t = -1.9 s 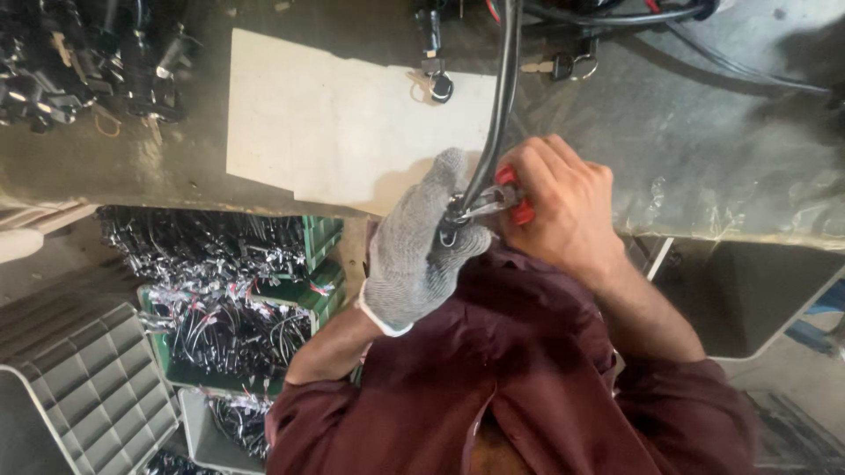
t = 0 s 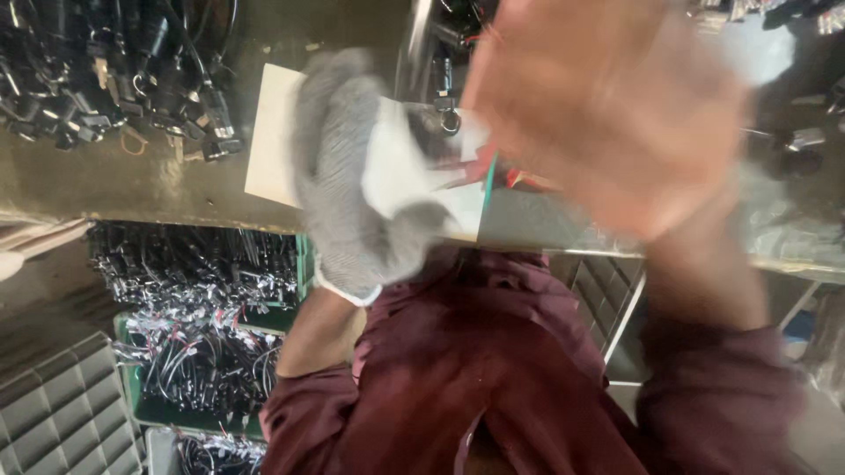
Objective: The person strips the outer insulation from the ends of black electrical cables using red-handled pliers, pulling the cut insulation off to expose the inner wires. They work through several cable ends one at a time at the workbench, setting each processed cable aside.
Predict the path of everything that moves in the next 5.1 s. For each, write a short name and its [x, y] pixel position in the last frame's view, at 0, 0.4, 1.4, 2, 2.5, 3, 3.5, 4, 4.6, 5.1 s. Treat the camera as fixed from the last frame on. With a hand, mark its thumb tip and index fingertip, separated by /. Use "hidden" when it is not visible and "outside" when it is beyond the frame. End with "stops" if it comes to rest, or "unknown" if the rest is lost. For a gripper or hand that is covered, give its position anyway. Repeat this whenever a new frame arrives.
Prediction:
black cable with key switch: hidden [483, 148] [439, 207] [345, 144] [375, 136] [380, 143] [449, 183] [493, 195] [503, 191] [590, 208]
left hand: [434, 199]/[397, 123] [473, 245]/[482, 232] [394, 190]/[405, 156] [315, 140]/[357, 168] [352, 142]/[398, 171] [360, 156]/[407, 177] [443, 208]/[458, 209] [477, 231]/[490, 237] [490, 222]/[480, 203] [465, 272]/[476, 272]

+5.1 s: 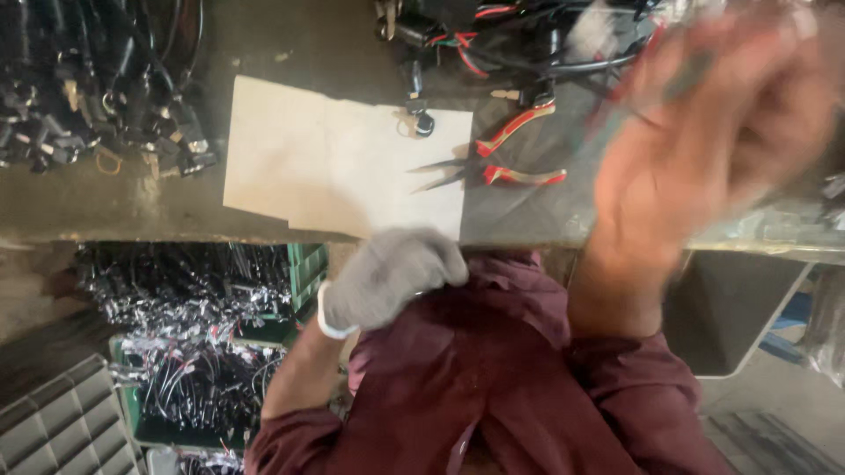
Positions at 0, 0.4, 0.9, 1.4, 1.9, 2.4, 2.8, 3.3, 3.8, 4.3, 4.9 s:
red-handled pliers: [486, 164] [486, 164] [486, 164] [486, 164] [540, 170] [489, 191] [490, 179] [494, 193] [499, 161] [524, 126] [524, 126]
black cable with key switch: [554, 198] [350, 206] [343, 245] [349, 231] [352, 154] [359, 154] [373, 145] [395, 149] [367, 145] [329, 224] [318, 243]
left hand: [439, 271]/[452, 270] [427, 217]/[422, 199] [439, 235]/[436, 215] [434, 223]/[435, 179] [402, 218]/[413, 201] [404, 215]/[438, 191] [409, 204]/[443, 188] [409, 202]/[464, 201] [354, 190]/[428, 175] [391, 230]/[377, 201] [427, 237]/[402, 216]
right hand: [707, 44]/[657, 58] [447, 227]/[444, 191] [463, 218]/[456, 189] [449, 226]/[454, 191] [497, 202]/[523, 156] [473, 158]/[496, 142] [468, 156]/[515, 155] [463, 157]/[528, 161] [484, 154]/[512, 126] [450, 240]/[450, 198] [432, 234]/[421, 199]

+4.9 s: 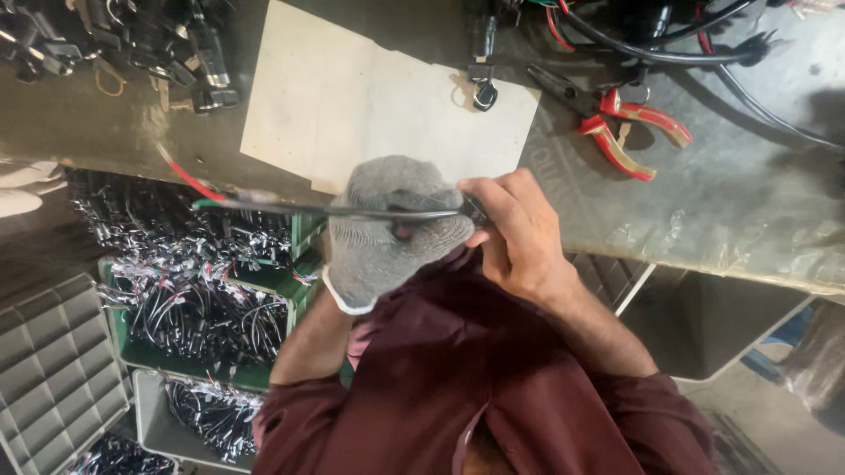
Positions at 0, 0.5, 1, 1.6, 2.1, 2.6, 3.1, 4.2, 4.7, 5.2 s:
red-handled pliers: [599, 112] [599, 112] [599, 112] [599, 112] [645, 157] [519, 221] [504, 214] [517, 221] [527, 233] [534, 159]
black cable with key switch: [350, 212] [348, 193] [400, 238] [455, 115] [508, 134] [563, 152] [503, 134] [551, 136] [608, 179] [297, 152]
left hand: [471, 224]/[449, 197] [462, 211]/[468, 198] [474, 269]/[490, 235] [465, 188]/[482, 152] [473, 235]/[485, 212] [465, 216]/[478, 182] [483, 260]/[453, 180] [463, 238]/[451, 187] [502, 296]/[507, 204] [335, 159]/[264, 88]
right hand: [472, 217]/[471, 181] [480, 209]/[466, 202] [487, 249]/[463, 242] [481, 211]/[518, 159] [632, 171]/[661, 124] [506, 202]/[513, 177] [498, 228]/[506, 187] [516, 230]/[533, 213] [493, 222]/[507, 198] [499, 187]/[545, 112]

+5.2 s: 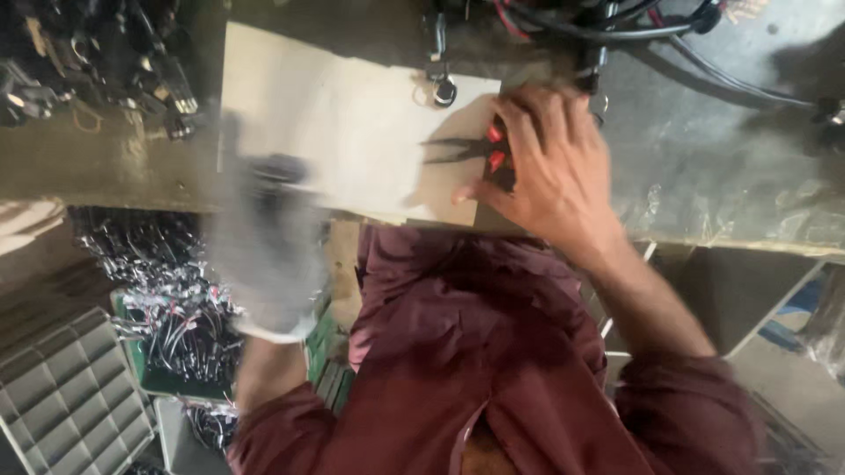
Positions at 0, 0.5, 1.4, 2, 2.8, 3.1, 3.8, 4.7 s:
red-handled pliers: [495, 148] [501, 130] stops
black cable with key switch: hidden [621, 14] [620, 234] [369, 191] [606, 253] [423, 148] [344, 211] [321, 163]
left hand: [295, 167]/[217, 106] [428, 146]/[384, 75] [484, 198]/[497, 197] [475, 252]/[493, 209] [504, 277]/[520, 276] [440, 206]/[466, 170] [482, 223]/[449, 186] [470, 210]/[453, 176]
right hand: [471, 180]/[503, 101] [661, 27]/[647, 9] [593, 264]/[553, 278] [486, 221]/[493, 198] outside/[836, 212] [497, 204]/[487, 153] [479, 204]/[478, 168] [464, 206]/[468, 167]

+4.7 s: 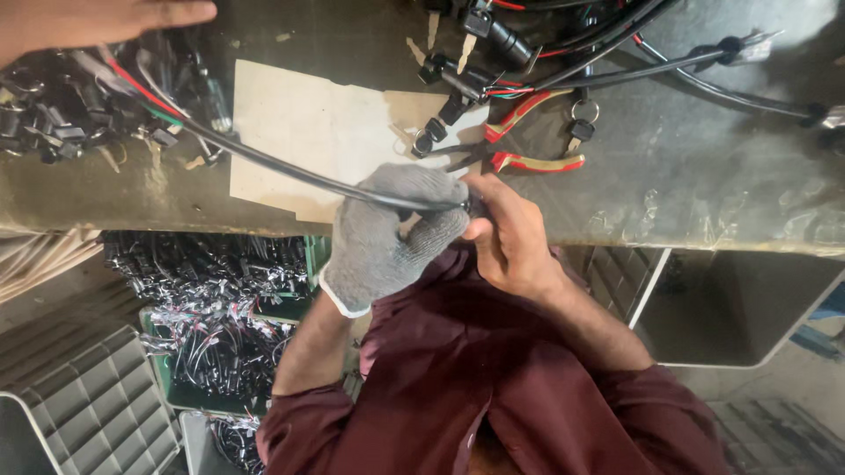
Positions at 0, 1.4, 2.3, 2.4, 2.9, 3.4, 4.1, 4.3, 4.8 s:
red-handled pliers: [495, 148] [495, 148] [495, 148] [495, 148] [495, 148] [500, 152] [489, 203] [488, 206] [492, 219]
black cable with key switch: [323, 183] [466, 193] [586, 126] [587, 130] [554, 134] [419, 125] [550, 146] [538, 153] [514, 141]
left hand: [465, 223]/[448, 190] [486, 248]/[493, 234] [464, 228]/[460, 172] [465, 224]/[457, 176] [469, 228]/[454, 169] [409, 236]/[426, 221] [435, 239]/[438, 181] [438, 251]/[437, 198] [471, 256]/[432, 180]
right hand: [461, 219]/[463, 181] [484, 250]/[460, 197] [506, 199]/[480, 177] [511, 196]/[487, 180] [497, 189]/[474, 172] [490, 193]/[505, 123] [474, 197]/[490, 175] [484, 194]/[499, 180] [480, 224]/[486, 186]

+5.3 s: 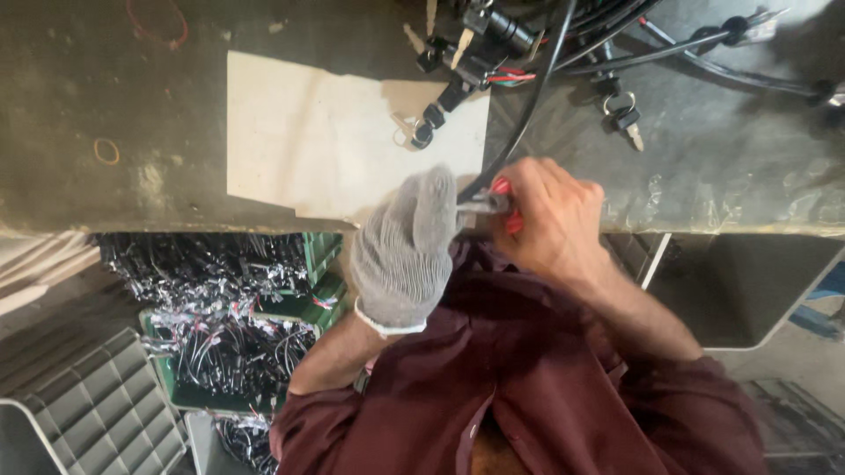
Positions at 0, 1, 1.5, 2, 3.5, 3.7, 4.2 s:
red-handled pliers: [499, 203] [502, 200] [506, 155] stops
black cable with key switch: [526, 119] [471, 228] [163, 52] stops
black cable with key switch: hidden hidden [543, 49] [533, 179] [443, 172] [365, 223] [332, 237]
left hand: [452, 221]/[439, 174] [466, 263]/[459, 180] [370, 163]/[284, 85] [466, 216]/[487, 212] [449, 216]/[474, 191] [458, 208]/[445, 187] [490, 232]/[471, 207]
right hand: [489, 209]/[508, 191] [478, 204]/[500, 174] [541, 85]/[530, 70] [569, 159]/[492, 185] [490, 207]/[471, 158] [492, 207]/[483, 171] [495, 215]/[489, 181]

